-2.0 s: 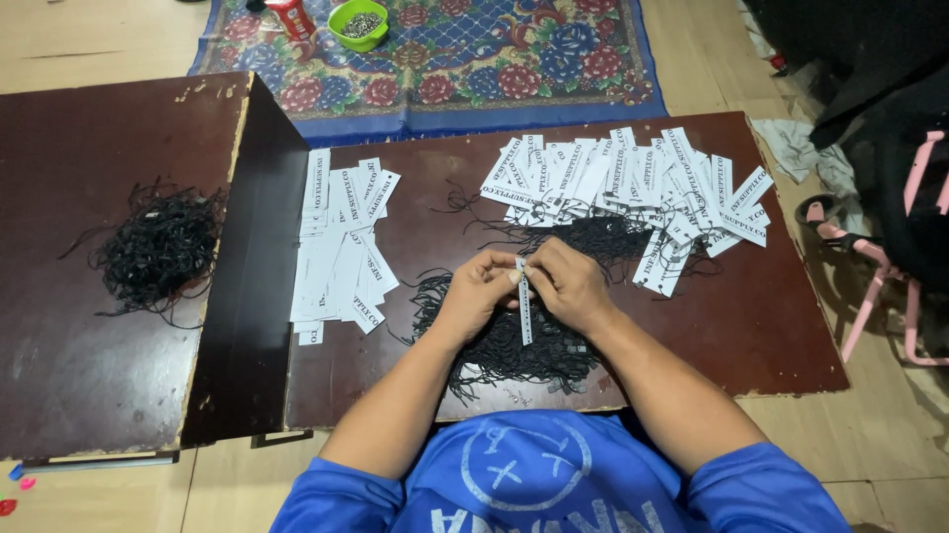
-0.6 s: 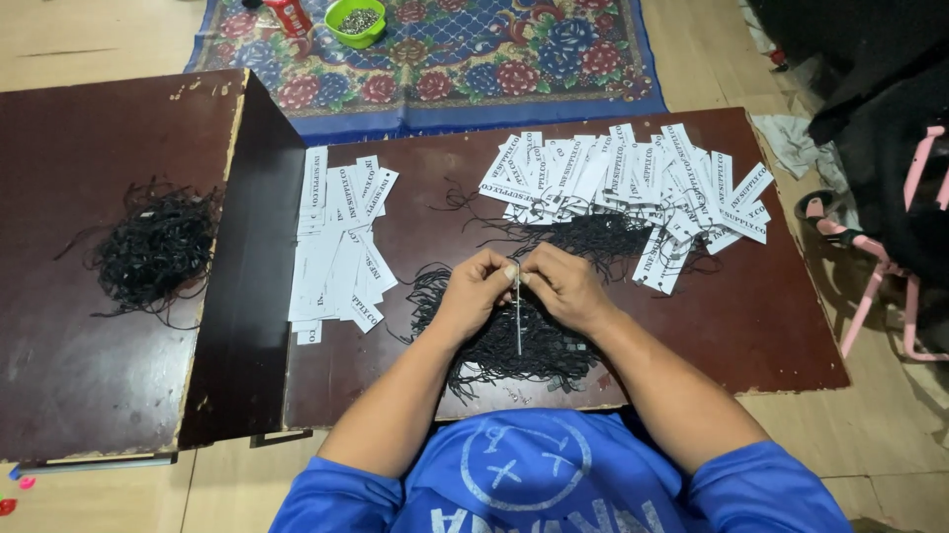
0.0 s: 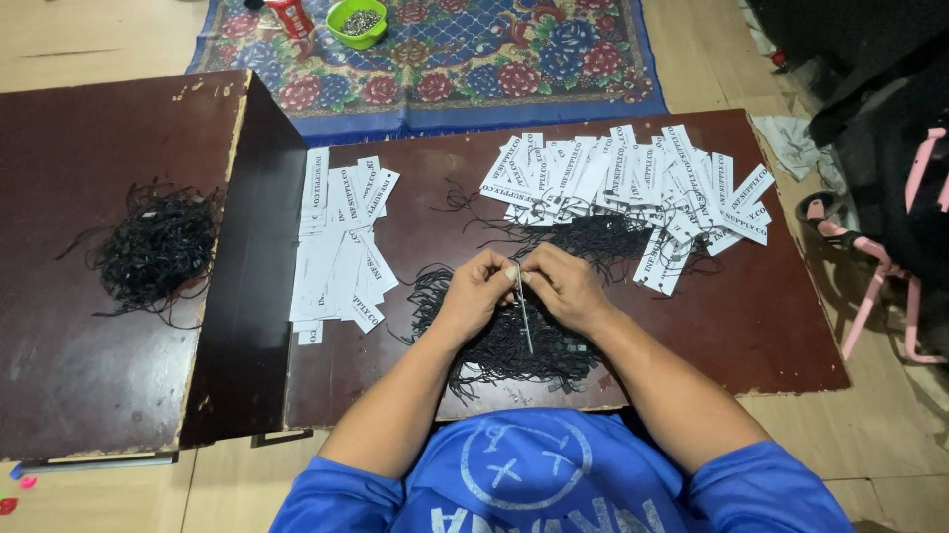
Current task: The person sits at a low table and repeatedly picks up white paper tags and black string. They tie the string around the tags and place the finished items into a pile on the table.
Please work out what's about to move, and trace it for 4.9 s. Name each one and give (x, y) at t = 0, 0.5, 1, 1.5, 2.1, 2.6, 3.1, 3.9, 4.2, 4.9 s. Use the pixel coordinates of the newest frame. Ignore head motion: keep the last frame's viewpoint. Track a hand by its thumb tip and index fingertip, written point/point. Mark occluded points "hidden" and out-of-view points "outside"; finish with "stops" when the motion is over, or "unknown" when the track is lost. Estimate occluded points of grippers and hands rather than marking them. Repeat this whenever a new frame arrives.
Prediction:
white printed paper tag: (525, 311) (524, 314) (523, 314) (522, 316) (525, 314) (524, 314) (518, 312) (518, 228) (555, 197) (635, 162)
black string: hidden hidden hidden hidden hidden hidden (511, 270) (514, 261) (533, 256) (591, 230)
left hand: (514, 271)/(514, 273) (515, 271)/(514, 276) (514, 270)/(515, 277) (514, 269)/(515, 277) (516, 272)/(518, 279) (516, 273)/(518, 279) (506, 266)/(509, 273) (423, 226)/(426, 231) (410, 223)/(409, 230) (436, 231)/(436, 230)
right hand: (523, 271)/(521, 275) (524, 271)/(523, 280) (524, 271)/(523, 280) (523, 276)/(523, 282) (526, 270)/(527, 279) (524, 273)/(523, 279) (520, 277)/(509, 266) (546, 251)/(547, 259) (563, 237)/(560, 244) (622, 210)/(621, 213)

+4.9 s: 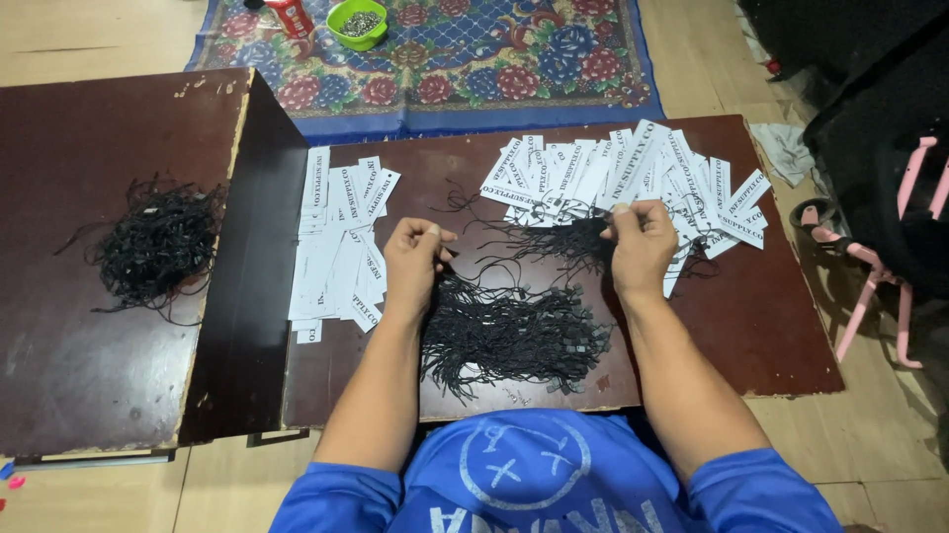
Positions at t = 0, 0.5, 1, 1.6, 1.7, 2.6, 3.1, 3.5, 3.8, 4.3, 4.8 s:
white printed paper tag: hidden hidden hidden hidden hidden (344, 186) (384, 215) stops
black string: hidden hidden hidden hidden hidden hidden hidden hidden (506, 284) (530, 259) (514, 282)
left hand: (437, 231)/(437, 231) (390, 221)/(392, 221) (365, 236)/(342, 221) (374, 233)/(337, 230) (369, 236)/(337, 232) (352, 221)/(328, 213) (358, 229)/(348, 230) (383, 224)/(375, 212) (468, 243)/(465, 228) (498, 268)/(502, 268) (511, 273)/(513, 270)
right hand: (622, 213)/(620, 215) (644, 202)/(639, 207) (648, 205)/(652, 203) (588, 228)/(588, 229) (579, 233)/(578, 235) (517, 283)/(513, 278) (526, 277)/(520, 269) (514, 298)/(517, 293) (523, 272)/(521, 275) (572, 237)/(566, 229) (521, 279)/(512, 278)

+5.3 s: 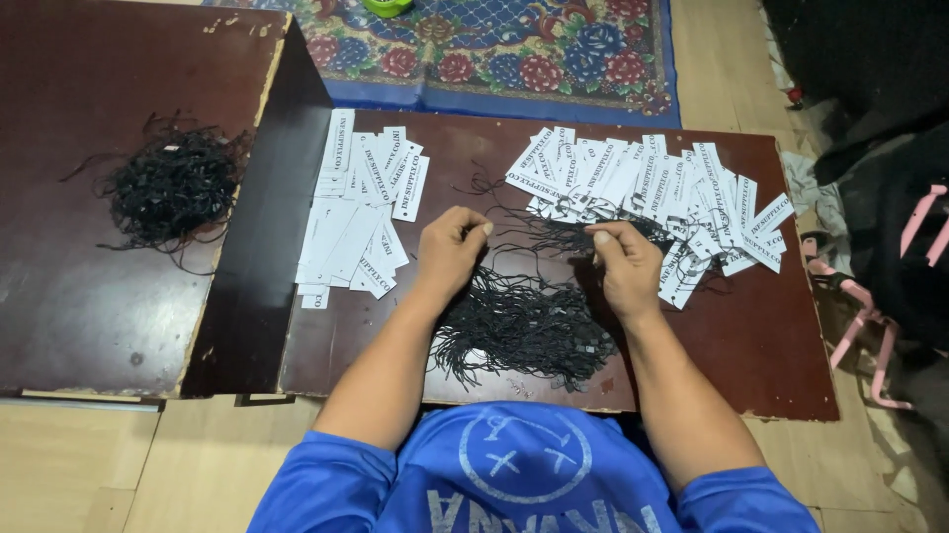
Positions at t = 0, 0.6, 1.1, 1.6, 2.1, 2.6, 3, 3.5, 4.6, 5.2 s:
white printed paper tag: (411, 188) (411, 188) (411, 188) (411, 188) (425, 178) (445, 168) (458, 206) (452, 241) (509, 273) (502, 274)
black string: (541, 234) (537, 275) (534, 272) (542, 274) (546, 273) (551, 264) (556, 264) (559, 262) (540, 268) (530, 269)
left hand: (487, 227)/(487, 226) (536, 270)/(534, 251) (529, 258)/(539, 244) (425, 205)/(394, 189) (411, 206)/(397, 208) (435, 204)/(425, 190) (441, 213)/(428, 219) (452, 201)/(454, 200) (538, 263)/(538, 254) (533, 259)/(530, 263)
right hand: (601, 236)/(589, 231) (535, 277)/(533, 254) (536, 272)/(534, 274) (549, 262)/(547, 263) (557, 258)/(554, 259) (563, 251)/(557, 250) (565, 248)/(559, 252) (563, 249)/(564, 251) (546, 256)/(545, 255) (540, 264)/(543, 248)

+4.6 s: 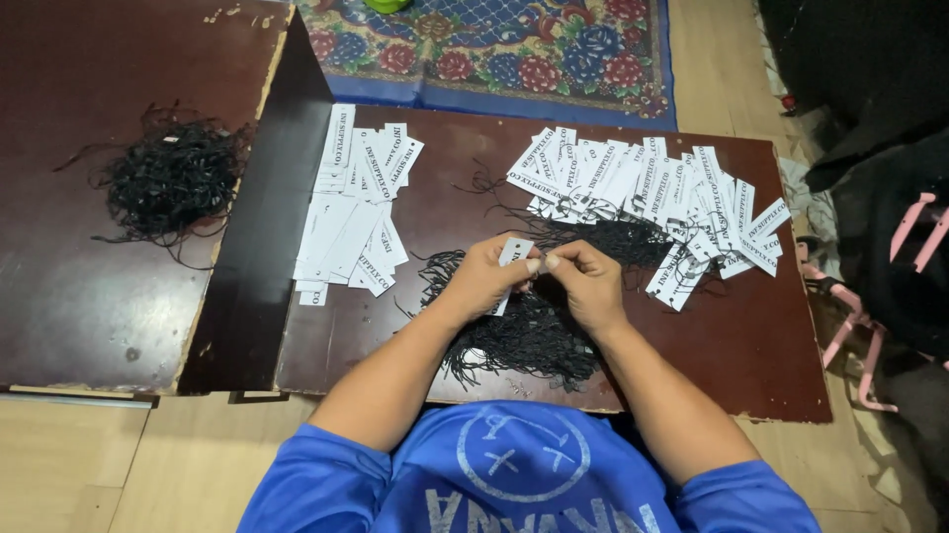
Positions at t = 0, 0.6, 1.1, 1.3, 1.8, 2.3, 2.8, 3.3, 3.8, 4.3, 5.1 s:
white printed paper tag: (509, 274) (500, 276) (503, 277) (501, 279) (519, 288) (525, 302) (532, 286) (538, 275) (543, 285) stops
left hand: (538, 265)/(538, 255) (533, 260)/(530, 264) (534, 259)/(533, 263) (505, 238)/(524, 244) (528, 255)/(537, 270) (542, 263)/(548, 283) (539, 264)/(552, 253) (541, 257)/(546, 236) (550, 267)/(553, 247) (545, 263)/(555, 250) (542, 264)/(553, 250)
right hand: (546, 258)/(545, 256) (540, 265)/(543, 249) (536, 264)/(535, 265) (544, 256)/(543, 261) (541, 257)/(542, 262) (539, 261)/(540, 262) (558, 249)/(560, 254) (558, 248)/(561, 255) (551, 251)/(556, 259) (550, 254)/(554, 261) (561, 246)/(566, 258)

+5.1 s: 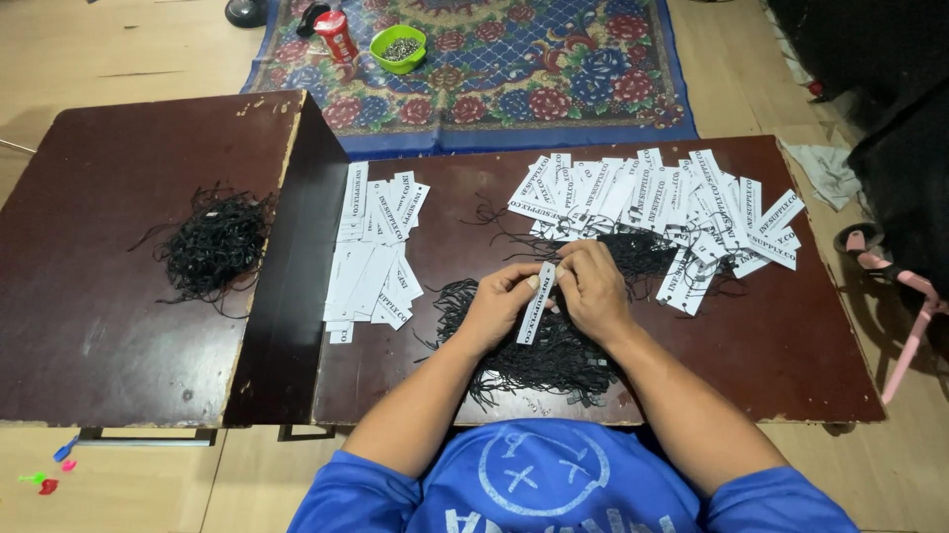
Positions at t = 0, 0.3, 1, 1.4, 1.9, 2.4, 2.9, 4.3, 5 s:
white printed paper tag: (535, 303) (535, 303) (537, 302) (537, 307) (535, 304) (536, 305) (534, 306) (530, 322) (535, 325)
left hand: (541, 283)/(550, 269) (542, 282)/(552, 267) (544, 281)/(554, 266) (547, 286)/(557, 273) (543, 281)/(554, 265) (545, 286)/(555, 270) (544, 283)/(555, 270) (540, 284)/(539, 287) (539, 285)/(541, 287)
right hand: (561, 264)/(566, 275) (556, 267)/(563, 276) (550, 272)/(557, 281) (553, 270)/(559, 279) (550, 274)/(557, 283) (553, 272)/(561, 281) (552, 274)/(559, 282) (544, 286)/(551, 290) (544, 285)/(551, 290)

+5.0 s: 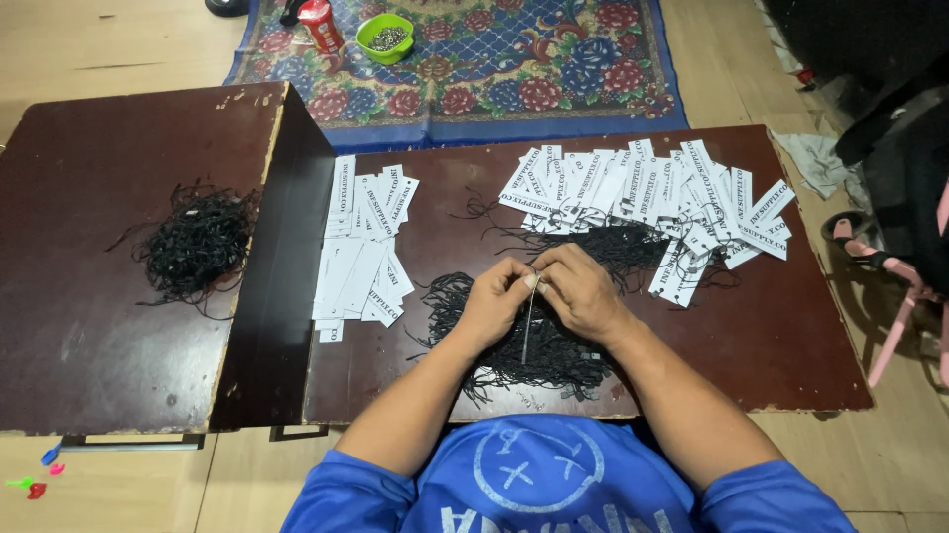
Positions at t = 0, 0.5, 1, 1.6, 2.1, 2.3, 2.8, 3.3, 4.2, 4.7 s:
white printed paper tag: (528, 318) (536, 320) (534, 320) (520, 251) (547, 227) (554, 219) (569, 206) (595, 178) stops
black string: hidden hidden hidden (529, 280) (535, 264) (541, 270) (551, 258) (561, 239) hidden hidden
left hand: (531, 278)/(534, 281) (529, 277)/(533, 284) (524, 273)/(527, 279) (488, 252)/(487, 255) (517, 270)/(513, 254) (509, 269)/(501, 271) (485, 252)/(481, 261) (478, 249)/(476, 249) (492, 256)/(491, 252) (532, 292)/(528, 283)
right hand: (536, 279)/(543, 283) (535, 276)/(541, 279) (532, 284)/(525, 275) (553, 264)/(558, 271) (569, 250)/(570, 251) (572, 246)/(574, 249) (593, 234)/(598, 227) (597, 232)/(599, 209) (542, 291)/(548, 286) (544, 272)/(548, 275)

